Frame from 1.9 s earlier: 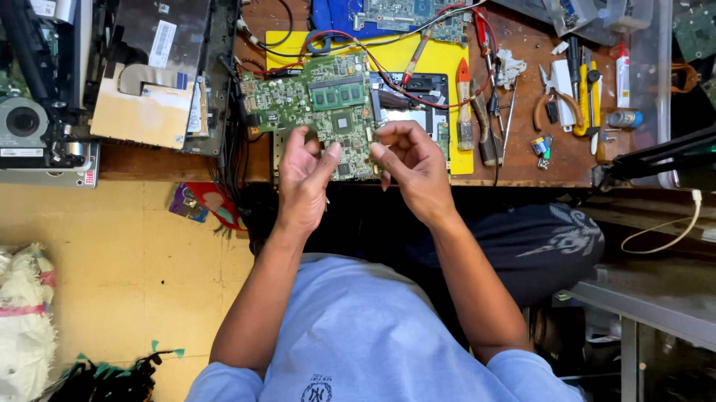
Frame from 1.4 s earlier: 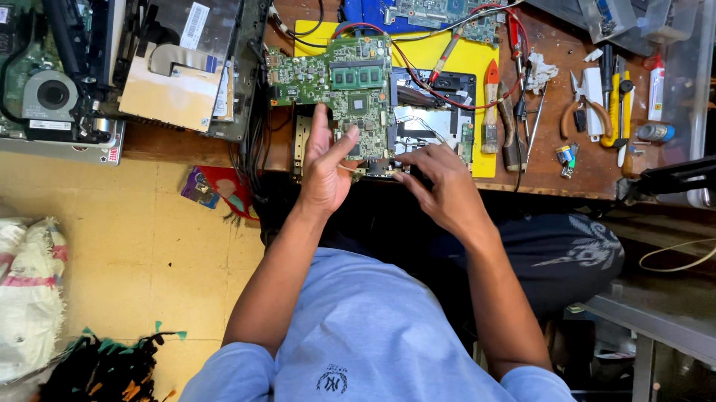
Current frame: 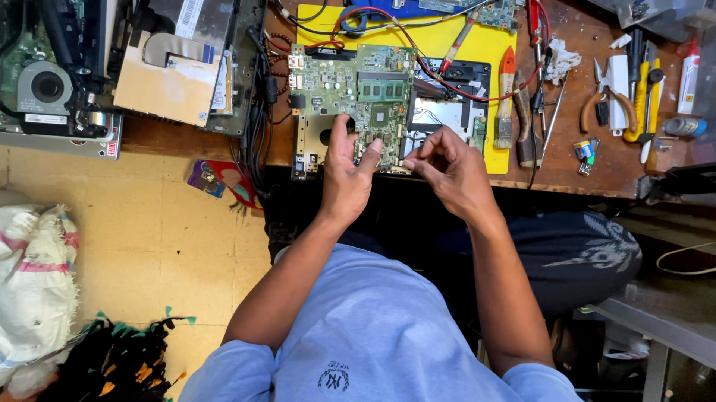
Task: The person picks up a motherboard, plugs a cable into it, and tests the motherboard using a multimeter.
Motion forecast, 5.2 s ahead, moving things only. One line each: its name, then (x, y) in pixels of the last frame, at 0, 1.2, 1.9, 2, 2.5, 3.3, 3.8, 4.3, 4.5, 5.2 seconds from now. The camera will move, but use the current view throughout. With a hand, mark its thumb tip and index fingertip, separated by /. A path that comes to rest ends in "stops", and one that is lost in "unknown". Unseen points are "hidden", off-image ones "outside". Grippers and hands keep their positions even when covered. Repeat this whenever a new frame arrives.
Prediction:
green laptop motherboard: (360, 98) (347, 106) (345, 113) (345, 114) (341, 118) (352, 128) (349, 124) (353, 105) (356, 102) (370, 99)
left hand: (377, 145)/(347, 115) (373, 147)/(338, 126) (374, 154)/(341, 139) (375, 153)/(341, 140) (378, 153)/(341, 141) (378, 167)/(370, 165) (380, 159)/(365, 154) (371, 151)/(367, 139) (362, 138)/(360, 140) (347, 119)/(363, 117)
right hand: (405, 164)/(420, 158) (405, 160)/(425, 161) (408, 161)/(412, 162) (408, 161)/(409, 161) (402, 168)/(403, 161) (402, 164)/(403, 165) (405, 162)/(404, 161) (430, 157)/(428, 158) (495, 127)/(489, 128) (452, 125)/(456, 101)

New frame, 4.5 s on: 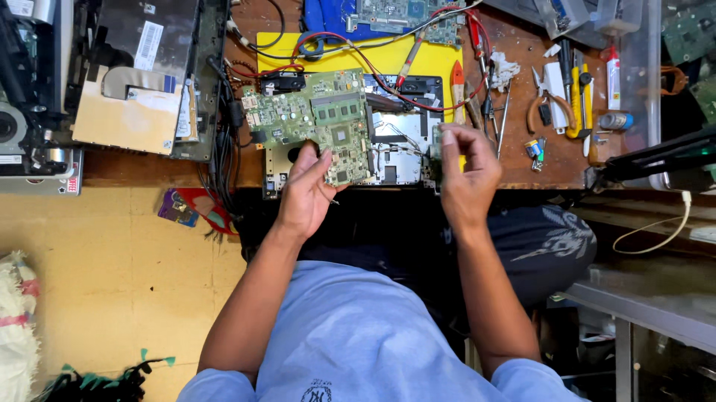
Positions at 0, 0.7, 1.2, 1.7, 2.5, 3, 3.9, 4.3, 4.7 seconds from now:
black power cable with plug: (488, 106) (488, 106) hidden hidden (488, 95) (522, 81) (464, 182) (460, 182) (456, 184)
left hand: (328, 154)/(326, 156) (312, 137)/(328, 134) (298, 134)/(322, 135) (236, 137)/(336, 118) (302, 124)/(345, 113) (300, 125)/(342, 112) (299, 123)/(346, 115) (299, 126)/(349, 119) (303, 124)/(352, 122)
right hand: (448, 134)/(444, 135) (410, 135)/(411, 113) (476, 96)/(475, 89) (473, 81)/(478, 77) (485, 96)/(494, 97) (517, 99)/(530, 82) (457, 185)/(458, 173) (454, 187)/(456, 176) (451, 185)/(453, 178)

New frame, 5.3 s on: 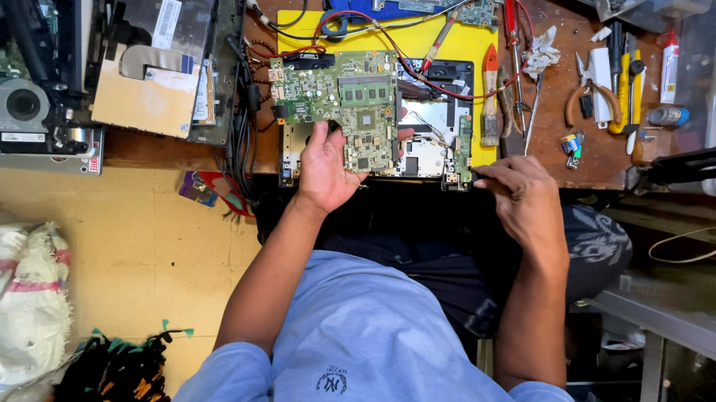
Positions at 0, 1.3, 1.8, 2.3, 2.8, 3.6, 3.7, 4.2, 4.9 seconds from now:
multimeter probe with red tip and lead: (440, 39) (436, 40) (448, 23) hidden hidden hidden hidden hidden (314, 3)
taped multimeter probe with dark lead: hidden outside outside outside outside outside outside outside (291, 23)
left hand: (317, 111)/(377, 111) (323, 114)/(383, 105) (324, 109)/(377, 100) (327, 104)/(378, 97) (325, 105)/(377, 97) (322, 115)/(352, 121) (324, 115)/(366, 114) (323, 112)/(358, 118) (329, 114)/(368, 114)
right hand: (475, 179)/(473, 171) (435, 26)/(439, 37) outside outside outside outside outside outside (275, 12)/(295, 29)

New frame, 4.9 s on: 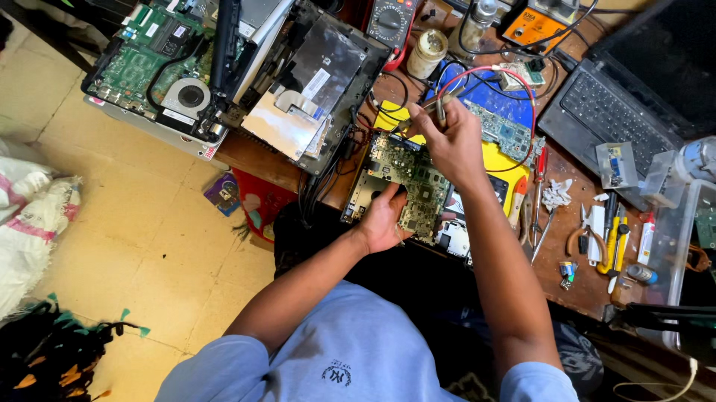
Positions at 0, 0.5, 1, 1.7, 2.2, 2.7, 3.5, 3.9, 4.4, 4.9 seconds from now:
multimeter probe with red tip and lead: (441, 112) (428, 117) (479, 146) (568, 195) (496, 259) (478, 258) (480, 250) stops
taped multimeter probe with dark lead: (416, 116) (409, 119) (410, 125) (428, 131) stops
left hand: (394, 179)/(420, 190) (395, 178)/(418, 188) (390, 176)/(430, 188) (373, 172)/(446, 190) (392, 163)/(419, 188) (396, 162)/(419, 189) (392, 166)/(414, 192) stops
right hand: (411, 106)/(417, 120) (405, 120)/(416, 129) (418, 122)/(414, 149) (613, 186)/(568, 182) (484, 243)/(488, 230) (453, 240)/(456, 236) (451, 234)/(452, 233) stops

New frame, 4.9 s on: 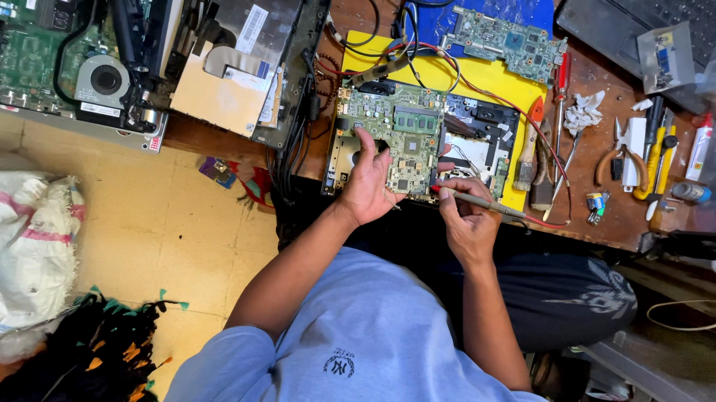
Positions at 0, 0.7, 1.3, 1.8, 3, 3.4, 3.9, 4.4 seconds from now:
multimeter probe with red tip and lead: (478, 201) (479, 202) (481, 185) (437, 137) (433, 137) stops
left hand: (355, 123)/(393, 140) (359, 125)/(395, 142) (354, 124)/(390, 142) (355, 131)/(412, 138) (355, 131)/(417, 142) (355, 130)/(419, 137) stops
right hand: (444, 186)/(443, 185) (444, 186)/(443, 184) (443, 170)/(446, 166) (400, 122)/(403, 119) (395, 121)/(398, 118) stops

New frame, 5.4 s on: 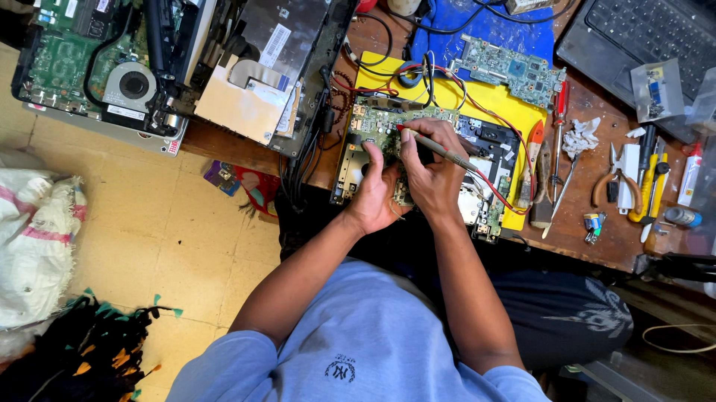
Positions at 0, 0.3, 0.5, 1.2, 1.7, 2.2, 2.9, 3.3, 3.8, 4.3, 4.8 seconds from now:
multimeter probe with red tip and lead: (436, 147) (437, 147) (436, 147) (488, 161) (452, 242) (435, 224) (482, 199) (489, 203) stops
left hand: (362, 139)/(424, 152) (363, 139)/(425, 153) (364, 141)/(427, 152) (361, 140)/(402, 160) (368, 123)/(416, 148) (366, 136)/(407, 154) (424, 170)/(398, 157) (419, 185)/(399, 172) (422, 181)/(395, 169) (420, 179)/(395, 174) (442, 187)/(439, 181)
right hand: (406, 130)/(408, 125) (407, 129)/(408, 124) (405, 129)/(408, 125) (473, 143)/(458, 133) (426, 234)/(413, 228) (399, 227)/(400, 227) (443, 199)/(440, 196) (454, 196)/(450, 190) (451, 190)/(452, 185) stops

